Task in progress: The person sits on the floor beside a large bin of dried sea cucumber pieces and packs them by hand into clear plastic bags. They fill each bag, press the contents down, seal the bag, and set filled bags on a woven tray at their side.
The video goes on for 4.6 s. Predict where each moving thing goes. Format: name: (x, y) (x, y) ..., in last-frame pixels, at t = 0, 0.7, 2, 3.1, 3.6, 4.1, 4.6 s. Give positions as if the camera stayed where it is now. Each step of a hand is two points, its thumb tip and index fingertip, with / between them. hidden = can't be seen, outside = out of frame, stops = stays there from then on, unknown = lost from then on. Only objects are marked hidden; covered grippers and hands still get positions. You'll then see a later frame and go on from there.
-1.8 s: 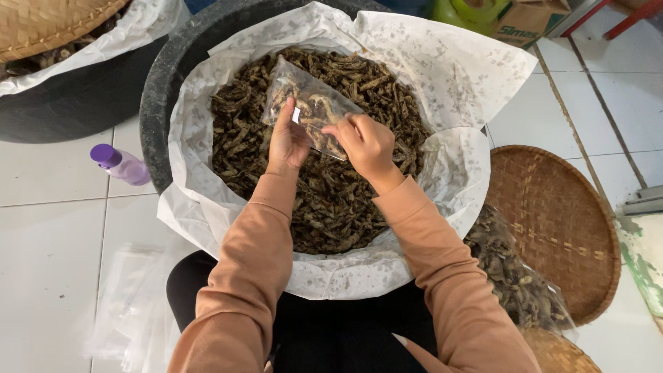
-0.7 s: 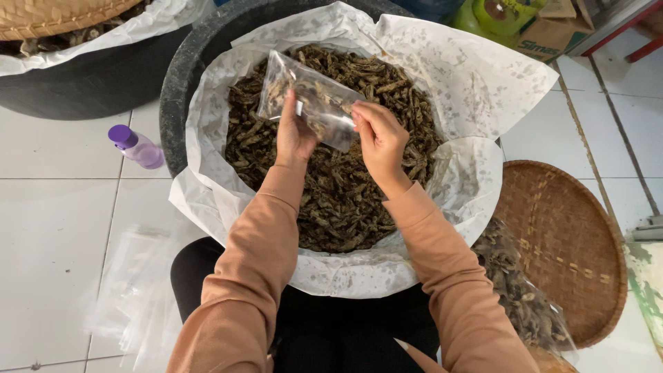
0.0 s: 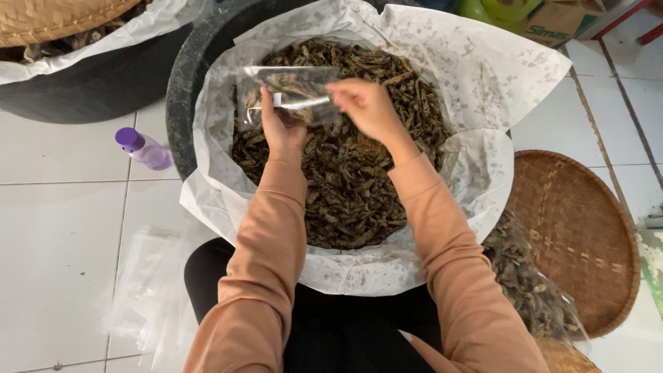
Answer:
clear plastic bag: (290, 96) (298, 101) (310, 113) (488, 149) (615, 270) (532, 314) hidden
few dried sea cucumber pieces: hidden (383, 85) (322, 114) hidden hidden hidden hidden
left hand: (260, 86)/(278, 79) (263, 97)/(283, 85) (293, 99)/(305, 95) (508, 176)/(506, 171) (580, 241)/(565, 210) (204, 236)/(186, 208) (174, 277)/(162, 262)
right hand: (332, 93)/(327, 81) (361, 79)/(384, 68) (335, 128)/(334, 120) (544, 176)/(554, 173) (645, 274)/(642, 270) (566, 321)/(567, 323) (587, 255)/(609, 251)

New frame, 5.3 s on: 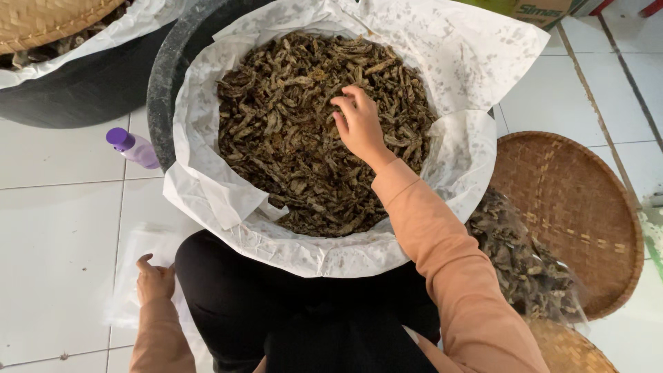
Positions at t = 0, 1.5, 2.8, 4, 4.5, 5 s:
clear plastic bag: hidden (362, 128) (314, 66) (247, 63) (273, 64) (301, 80)
handful of dried sea cucumber pieces: hidden hidden hidden hidden (320, 91) (352, 41)
left hand: (171, 258)/(155, 249) (353, 116)/(353, 107) (340, 107)/(328, 65) (188, 81)/(220, 74) (215, 83)/(243, 77) (246, 80)/(276, 82)
right hand: (332, 111)/(333, 101) (395, 75)/(404, 56) (341, 100)/(338, 68) (241, 121)/(225, 100) (317, 105)/(319, 87) (363, 58)/(364, 35)

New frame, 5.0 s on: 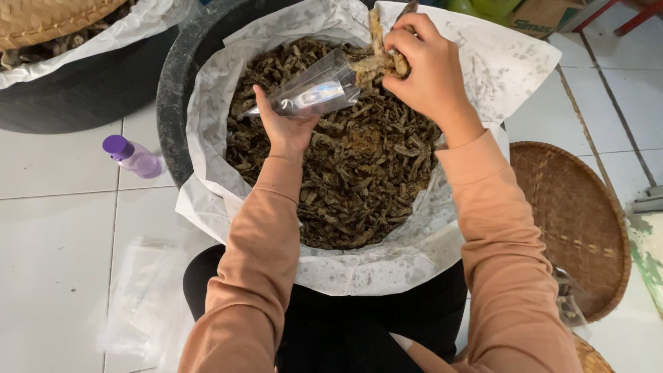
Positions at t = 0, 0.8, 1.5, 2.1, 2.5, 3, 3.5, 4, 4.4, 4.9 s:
clear plastic bag: (311, 90) (311, 80) (310, 81) (297, 85) (300, 81) (291, 78) (291, 75) (303, 85) (292, 82) (280, 76)
handful of dried sea cucumber pieces: (377, 57) (396, 21) (368, 35) (332, 55) (315, 60) (288, 86) (278, 81) (291, 84) (289, 85) (274, 80)
left hand: (256, 89)/(282, 92) (255, 96)/(286, 93) (253, 88)/(293, 88) (239, 101)/(283, 85) (241, 101)/(288, 81) (233, 105)/(278, 70) (231, 98)/(267, 64) (253, 75)/(284, 63) (260, 75)/(275, 66) (240, 72)/(258, 63)
right hand: (387, 74)/(391, 52) (400, 26)/(401, 6) (378, 34)/(378, 27) (351, 65)/(341, 37) (334, 49)/(331, 39) (330, 67)/(334, 58) (355, 99)/(360, 100) (342, 111)/(345, 111) (331, 120)/(310, 92) (322, 138)/(310, 126)

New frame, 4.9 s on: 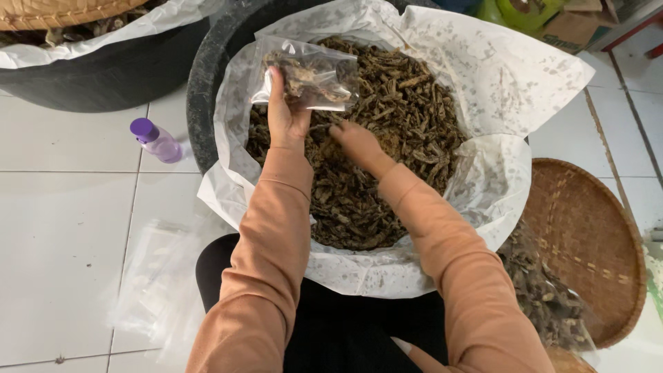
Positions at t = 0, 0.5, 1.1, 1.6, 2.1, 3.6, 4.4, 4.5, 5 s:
clear plastic bag: (307, 75) (340, 90) (348, 93) (350, 92) (336, 89) (307, 91) (310, 84) stops
few dried sea cucumber pieces: hidden (387, 92) (369, 96) (368, 95) hidden hidden hidden hidden hidden
dried sea cucumber piece: hidden hidden hidden hidden hidden hidden hidden (358, 126) (375, 96)
left hand: (268, 68)/(286, 59) (302, 78)/(317, 75) (337, 87)/(342, 84) (340, 88)/(347, 85) (328, 82)/(340, 82) (294, 77)/(305, 72) (282, 82)/(305, 71) (281, 83)/(304, 74) (271, 94)/(296, 77)
right hand: (341, 139)/(331, 125) (394, 114)/(404, 114) (388, 117)/(389, 115) (384, 121)/(383, 119) (369, 118)/(370, 97) (370, 97)/(358, 83) (353, 142)/(340, 127) (359, 129)/(349, 118) (373, 112)/(377, 100)

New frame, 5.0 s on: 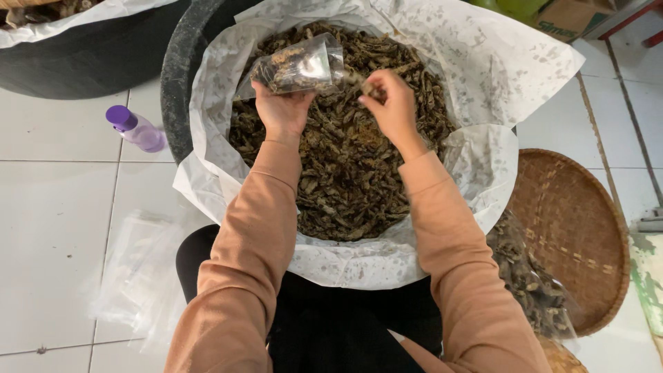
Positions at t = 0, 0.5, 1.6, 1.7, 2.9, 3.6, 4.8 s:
clear plastic bag: (296, 66) (313, 77) (318, 74) (317, 71) (531, 282) hidden hidden
left hand: (253, 80)/(280, 63) (298, 69)/(321, 66) (316, 73)/(327, 70) (318, 74)/(328, 71) (160, 223)/(91, 217) (172, 253)/(167, 245) (129, 147)/(126, 145)
right hand: (358, 100)/(362, 88) (348, 110)/(343, 100) (338, 126)/(329, 116) (337, 127)/(328, 116) (532, 275)/(545, 265) (366, 118)/(368, 104) (362, 120)/(362, 112)

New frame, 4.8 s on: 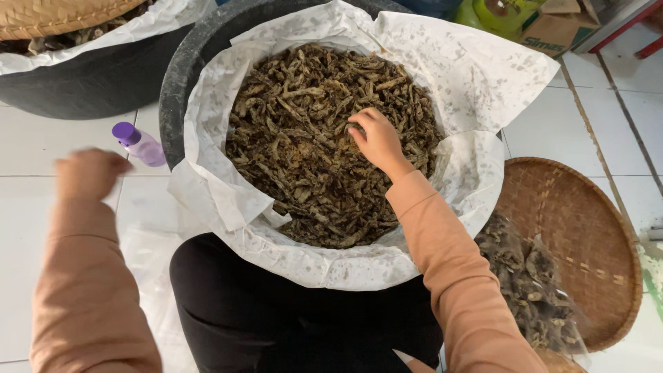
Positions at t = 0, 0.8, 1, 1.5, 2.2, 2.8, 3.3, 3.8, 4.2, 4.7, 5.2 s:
clear plastic bag: hidden (307, 75) (299, 80) (310, 78) (339, 123) (314, 120) (328, 121) (325, 123) (323, 119) (323, 114) (327, 125)
handful of dried sea cucumber pieces: hidden hidden hidden hidden hidden hidden hidden hidden (404, 129) (395, 88) (373, 130)
left hand: (131, 162)/(128, 160) (292, 77)/(298, 83) (309, 86)/(303, 94) (345, 119)/(353, 77) (352, 113)/(318, 90) (282, 90)/(276, 97) (291, 102)/(295, 113) (289, 103)/(291, 116) (286, 102)/(291, 111) (282, 105)/(294, 116) (296, 107)/(310, 115)
right hand: (350, 131)/(350, 124) (340, 120)/(336, 105) (332, 132)/(322, 108) (353, 113)/(354, 84) (332, 136)/(330, 99) (425, 129)/(442, 123) (392, 147)/(408, 125) (408, 165)/(403, 126) (409, 131)/(407, 109) (397, 100)/(407, 74) (364, 133)/(362, 105)

